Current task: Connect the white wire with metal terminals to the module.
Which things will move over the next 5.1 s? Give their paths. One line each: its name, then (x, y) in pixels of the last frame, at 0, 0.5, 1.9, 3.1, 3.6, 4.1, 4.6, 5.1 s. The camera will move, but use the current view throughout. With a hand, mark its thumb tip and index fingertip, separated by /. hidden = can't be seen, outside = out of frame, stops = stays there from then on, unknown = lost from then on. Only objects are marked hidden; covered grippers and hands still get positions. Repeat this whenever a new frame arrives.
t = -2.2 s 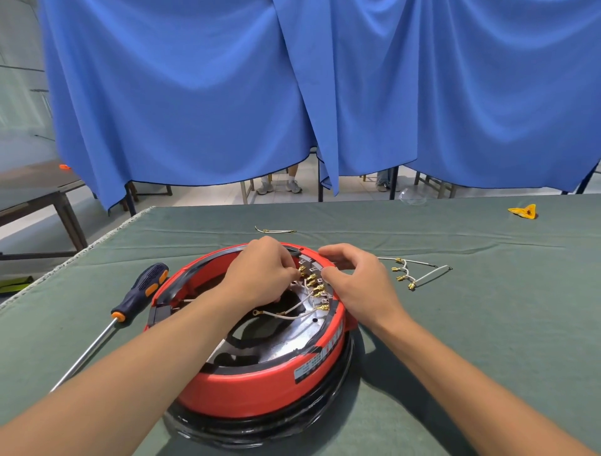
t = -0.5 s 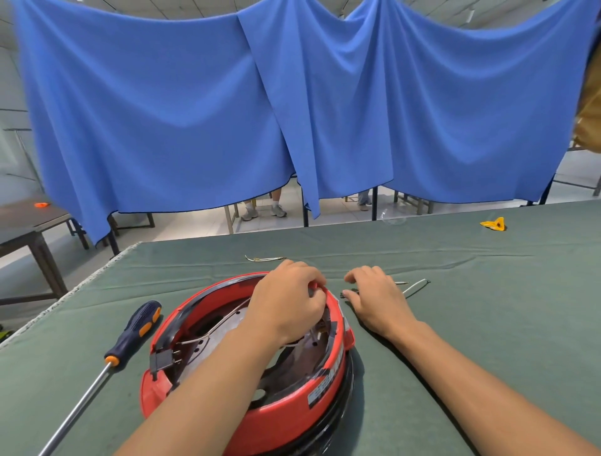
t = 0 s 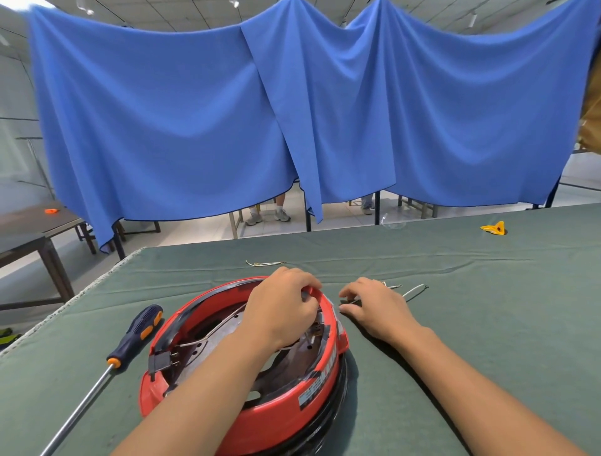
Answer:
short white wire with metal terminals: (391, 287) (346, 297) (278, 290) (273, 309) (284, 306) (196, 340) (210, 333) (204, 339)
left hand: (309, 287)/(323, 280) (305, 282)/(317, 269) (287, 270)/(296, 276) (288, 291)/(299, 293) (300, 294)/(303, 299) (297, 311)/(300, 316) (300, 318)/(308, 323) (296, 317)/(302, 324)
right hand: (337, 299)/(338, 292) (335, 260)/(334, 266) (310, 287)/(306, 285) (301, 291)/(303, 303) (310, 286)/(311, 301) (315, 283)/(317, 295) (316, 288)/(314, 295) (316, 288)/(314, 294)

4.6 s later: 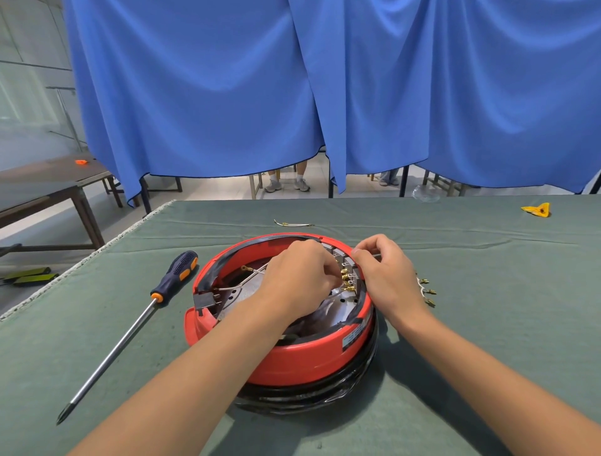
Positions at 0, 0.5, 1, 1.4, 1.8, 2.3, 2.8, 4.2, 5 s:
short white wire with metal terminals: (261, 272) (255, 276) (257, 275) (254, 283) (247, 275) (330, 266) hidden hidden hidden
white wire with several brass terminals: (424, 291) (424, 291) (424, 291) (424, 291) (424, 291) (424, 291) (424, 291) (424, 291) (395, 279)
left hand: (336, 274)/(344, 279) (332, 272)/(338, 279) (335, 273)/(339, 278) (336, 280)/(341, 283) (327, 256)/(332, 261) (335, 257)/(338, 258) (335, 274)/(339, 278) (339, 275)/(347, 281) (332, 258)/(350, 253)
right hand: (354, 247)/(352, 254) (353, 247)/(352, 253) (354, 247)/(352, 252) (354, 247)/(352, 252) (344, 246)/(345, 256) (337, 253)/(338, 266) (351, 247)/(346, 253) (359, 251)/(353, 245) (391, 254)/(384, 254)

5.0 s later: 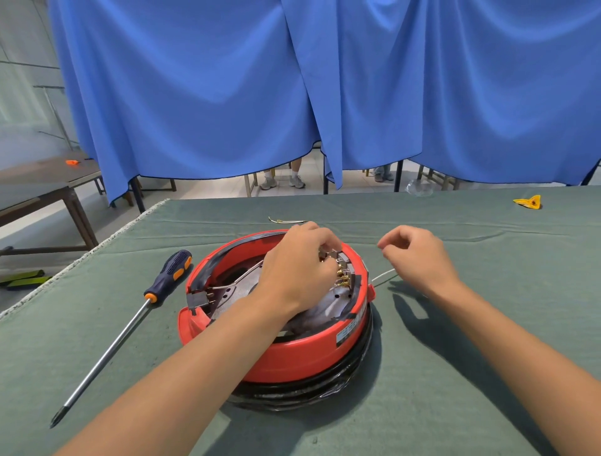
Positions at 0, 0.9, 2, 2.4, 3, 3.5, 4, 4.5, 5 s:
white wire with several brass terminals: (389, 274) (364, 232) (370, 225) (354, 232) (356, 262) (336, 236) (323, 255) (302, 269) (306, 265)
left hand: (325, 254)/(344, 249) (343, 223)/(344, 211) (341, 233)/(345, 238) (340, 227)/(347, 235) (356, 255)/(364, 255) (317, 228)/(320, 247) (318, 228)/(319, 232) (292, 261)/(287, 266) (300, 250)/(306, 261)
right hand: (385, 249)/(378, 249) (359, 233)/(356, 230) (369, 230)/(367, 242) (351, 236)/(352, 246) (359, 247)/(355, 260) (351, 258)/(348, 259) (331, 272)/(329, 272) (348, 243)/(345, 234) (332, 245)/(318, 233)

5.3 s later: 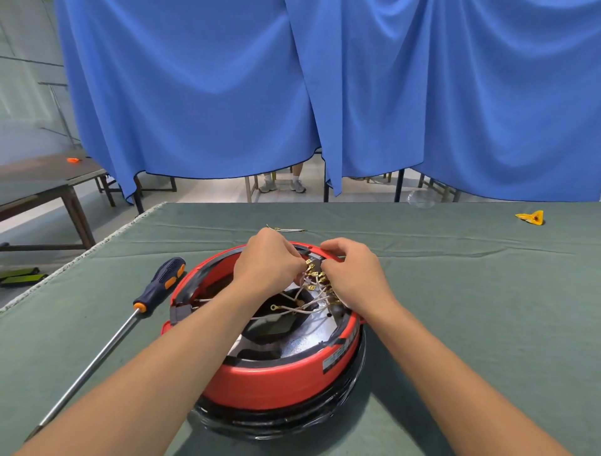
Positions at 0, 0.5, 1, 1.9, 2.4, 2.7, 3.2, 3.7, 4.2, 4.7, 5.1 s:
white wire with several brass terminals: (302, 284) (304, 285) (305, 284) (306, 285) (309, 282) (312, 281) (312, 283) (320, 279) stops
left hand: (300, 263)/(307, 273) (299, 268)/(307, 277) (299, 266)/(307, 274) (301, 262)/(308, 270) (310, 256)/(306, 274) (308, 252)/(304, 262) (303, 250)/(302, 258) (306, 247)/(306, 257) (324, 265)/(320, 263) (318, 259)/(316, 262) (317, 261)/(314, 265)
right hand: (325, 259)/(314, 246) (329, 261)/(315, 254) (330, 262)/(318, 257) (331, 260)/(315, 248) (330, 260)/(314, 251) (329, 261)/(317, 257) (328, 265)/(318, 243) (342, 254)/(327, 241) (341, 255)/(324, 245) (337, 247)/(324, 246) (337, 247)/(324, 247)

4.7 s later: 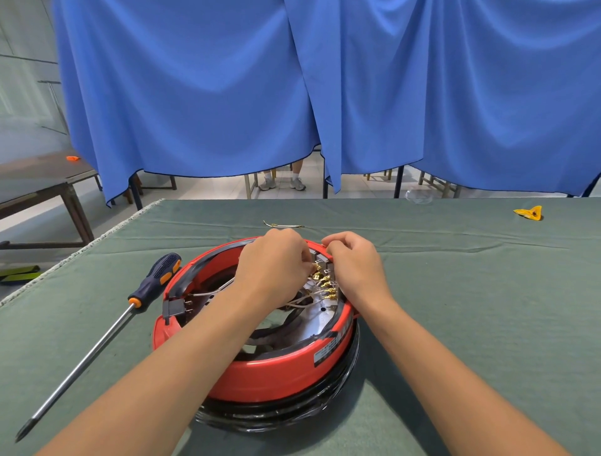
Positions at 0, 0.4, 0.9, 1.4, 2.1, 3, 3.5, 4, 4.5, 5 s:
left hand: (312, 254)/(310, 257) (311, 255)/(308, 259) (311, 256)/(307, 260) (313, 254)/(307, 260) (312, 257)/(307, 261) (312, 254)/(308, 258) (317, 250)/(313, 252) (324, 267)/(321, 270) (321, 269)/(318, 271) (319, 268)/(317, 273)
right hand: (331, 242)/(318, 240) (331, 242)/(318, 242) (331, 243)/(318, 243) (331, 243)/(318, 242) (330, 242)/(318, 242) (331, 239)/(324, 238) (347, 240)/(335, 247) (345, 243)/(334, 245) stops

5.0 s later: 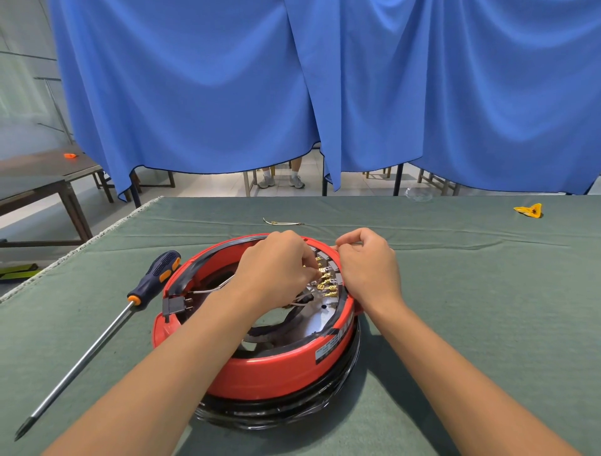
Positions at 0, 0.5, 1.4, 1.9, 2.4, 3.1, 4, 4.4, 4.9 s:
left hand: (320, 266)/(318, 270) (322, 264)/(321, 265) (323, 261)/(324, 265) (324, 259)/(321, 264) (325, 260)/(326, 263) (323, 280)/(329, 286) (326, 282)/(320, 287) stops

